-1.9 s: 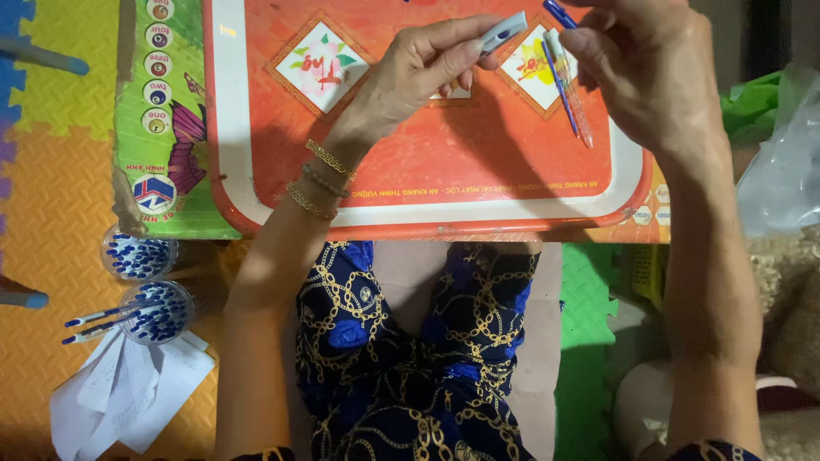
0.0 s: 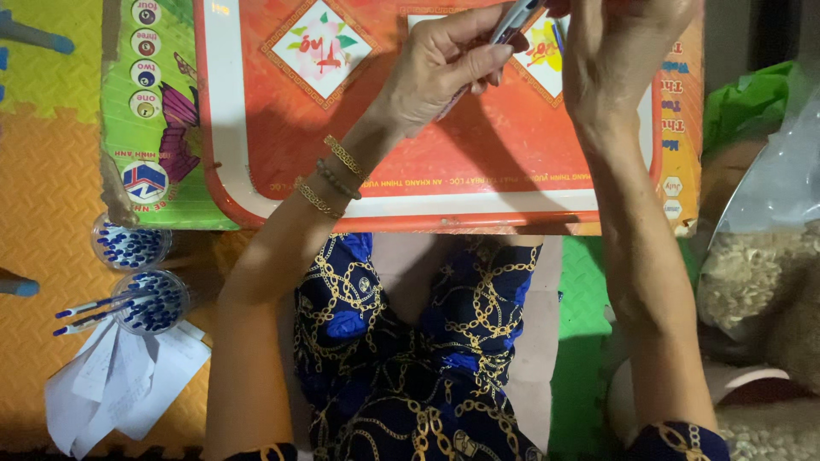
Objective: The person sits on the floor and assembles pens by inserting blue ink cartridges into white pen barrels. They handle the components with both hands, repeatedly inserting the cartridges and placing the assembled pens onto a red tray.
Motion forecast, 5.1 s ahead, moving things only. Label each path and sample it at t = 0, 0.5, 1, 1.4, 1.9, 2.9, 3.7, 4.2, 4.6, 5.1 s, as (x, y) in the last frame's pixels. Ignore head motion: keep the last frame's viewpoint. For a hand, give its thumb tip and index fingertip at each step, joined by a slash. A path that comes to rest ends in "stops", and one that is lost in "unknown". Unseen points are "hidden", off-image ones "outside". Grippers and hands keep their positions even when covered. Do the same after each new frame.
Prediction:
white and clear pen barrel: (489, 54) (467, 31) (314, 65) outside (36, 225) (84, 221) (72, 228) stops
thin blue ink cartridge: hidden hidden hidden hidden hidden hidden (551, 65) (513, 98) (547, 94) (496, 108)
left hand: (509, 52)/(525, 13) (486, 32)/(503, 5) (319, 28)/(322, 42) outside (14, 219)/(17, 228) (105, 216)/(38, 224) (177, 105)/(190, 97) (256, 177)/(261, 165) (295, 156)/(303, 141) (343, 162)/(345, 142)

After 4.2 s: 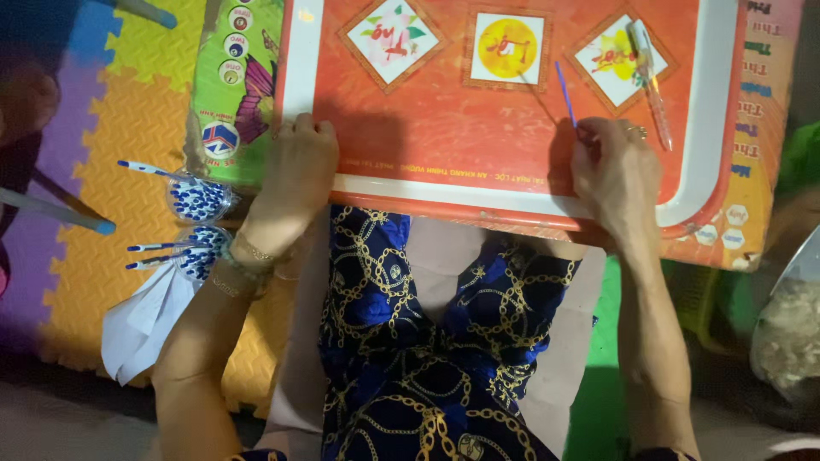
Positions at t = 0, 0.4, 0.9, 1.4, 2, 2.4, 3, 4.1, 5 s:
white and clear pen barrel: (651, 83) (651, 83) (651, 83) (651, 83) (651, 83) (651, 83) (651, 83) (600, 77) (548, 32)
thin blue ink cartridge: (568, 100) (602, 96) (547, 104) (598, 108) (587, 120) (583, 121) (564, 125) outside outside
left hand: (312, 147)/(318, 137) (349, 131)/(359, 118) (393, 141)/(397, 123) (488, 167)/(484, 170) (492, 149)/(498, 141) (492, 147)/(498, 140) (504, 143)/(507, 141) outside outside
right hand: (585, 144)/(580, 127) (566, 131)/(564, 128) (509, 123)/(508, 125) (556, 115)/(559, 114) (541, 129)/(543, 132) (538, 130)/(540, 132) (541, 119)/(540, 122) (605, 103)/(596, 103) (536, 90)/(533, 73)

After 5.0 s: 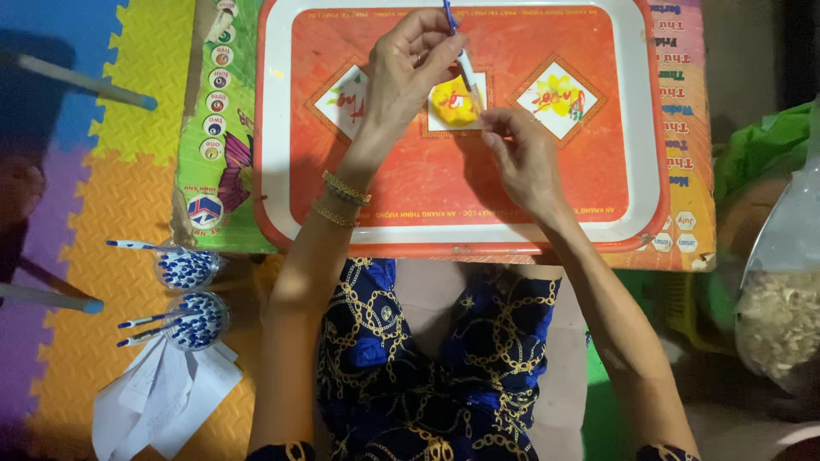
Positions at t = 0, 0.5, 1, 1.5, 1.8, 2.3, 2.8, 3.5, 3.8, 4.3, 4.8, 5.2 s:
white and clear pen barrel: (477, 97) (481, 84) (486, 87) (451, 95) (430, 118) (447, 118) (457, 119) (471, 135) (472, 138) (463, 127) (448, 127) (462, 129)
blue pen plunger: (444, 21) (444, 21) (444, 21) (441, 22) (437, 40) (488, 51) (477, 95) (487, 89) (487, 88) (483, 86) (469, 82) (481, 81)
thin blue ink cartridge: (450, 18) (482, 16) hidden hidden hidden hidden hidden hidden hidden hidden hidden hidden
left hand: (462, 41)/(458, 35) outside/(444, 2) (418, 49)/(423, 56) (450, 51)/(450, 47) (443, 70)/(439, 61) (462, 86)/(450, 37) (439, 89)/(442, 79) (77, 360)/(79, 362) (134, 323)/(142, 325) outside (64, 212)/(51, 192) (55, 226)/(33, 207)
right hand: (488, 133)/(484, 119) (479, 116)/(478, 102) (483, 117)/(483, 100) (451, 121)/(447, 113) (429, 122)/(434, 110) (466, 56)/(455, 42) (460, 94)/(448, 108) (470, 90)/(455, 95) (468, 93)/(453, 97) (461, 92)/(451, 86) (448, 89)/(438, 90) (460, 89)/(452, 84)

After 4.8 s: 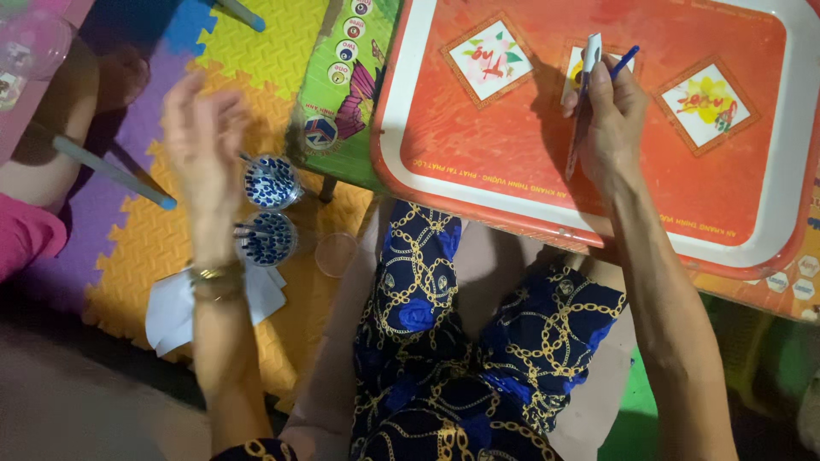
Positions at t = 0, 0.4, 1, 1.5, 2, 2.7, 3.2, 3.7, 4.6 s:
white and clear pen barrel: (580, 108) (591, 113) (603, 111) (607, 106) (552, 108) (542, 107) (542, 121) (546, 118) (552, 105)
blue pen plunger: (623, 63) (630, 66) (639, 69) (648, 63) (593, 73) (667, 79) (669, 73) (679, 69) (663, 49)
left hand: (207, 99)/(195, 77) (186, 111)/(168, 90) (131, 172)/(118, 161) (196, 139)/(180, 114) (560, 82)/(565, 48) (591, 66)/(610, 42) (607, 82)/(632, 68) (606, 87)/(627, 69) (616, 70)/(644, 55)
right hand: (599, 65)/(582, 65) (605, 69)/(595, 64) (610, 69)/(601, 72) (615, 65)/(607, 67) (572, 76)/(555, 62) (674, 77)/(676, 74) (667, 67)/(670, 71) (680, 55)/(683, 73) outside/(704, 41)

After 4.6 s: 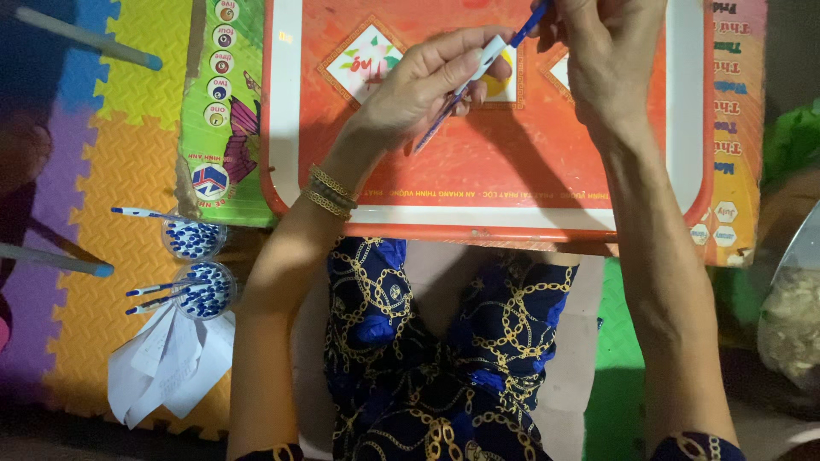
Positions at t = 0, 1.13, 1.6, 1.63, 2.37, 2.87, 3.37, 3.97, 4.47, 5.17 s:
white and clear pen barrel: (461, 90) (168, 218) (234, 228) (232, 229) (332, 194) (347, 183) (222, 183) stops
red tray with white rim: (484, 90) (484, 90) (484, 90) (484, 90) (484, 90) (484, 90) (506, 57) (381, 72) (329, 91) (311, 103)
bunch of pen barrels and ink cartridges: hidden outside outside outside outside (50, 194) (66, 208) (84, 189) (142, 155) (351, 105)
left hand: (479, 59)/(509, 35) (8, 275)/(51, 213) outside outside outside (12, 263)/(31, 208) (36, 249)/(55, 200) (75, 228)/(91, 189) (79, 182)/(104, 151) (116, 170)/(128, 155)
right hand: outside/(557, 12) (565, 11)/(549, 51) (520, 23)/(524, 68) (517, 25)/(520, 67) (485, 46)/(514, 79) (475, 47)/(506, 56) (664, 80)/(663, 124) (553, 67)/(579, 85) (511, 74)/(533, 92) (496, 72)/(517, 90)

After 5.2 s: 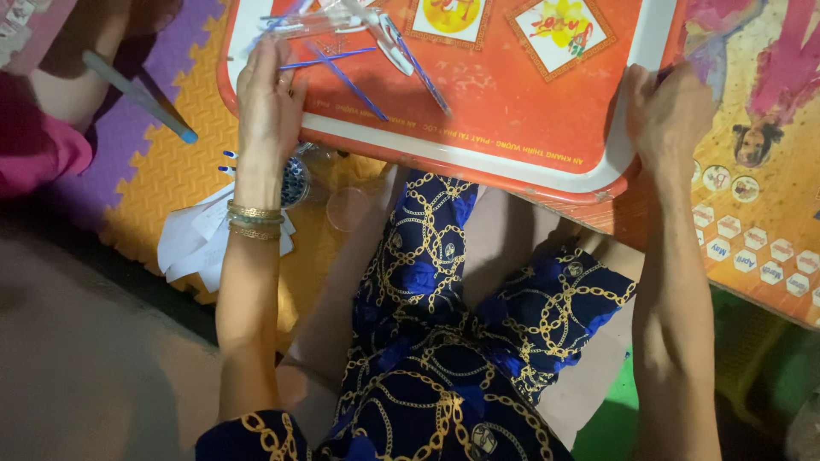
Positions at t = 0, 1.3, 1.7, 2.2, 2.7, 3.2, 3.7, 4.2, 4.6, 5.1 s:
white and clear pen barrel: (418, 67) (418, 67) (524, 57) (632, 48) outside outside outside (809, 5) outside outside
blue pen plunger: hidden hidden hidden (735, 13) (783, 9) (734, 36) (753, 59) (754, 61) outside outside
red tray with white rim: (448, 45) (592, 79) (613, 67) (683, 52) stops
left hand: (269, 39)/(279, 31) (488, 108)/(471, 54) (614, 67)/(608, 64) (567, 66)/(580, 65) (666, 46)/(696, 6) outside outside (690, 4)/outside outside (663, 0)/outside
right hand: (644, 74)/(657, 99) (805, 137)/(819, 171) outside outside outside (751, 16)/(733, 35) (777, 41)/(756, 55) (777, 38)/(748, 60) outside outside

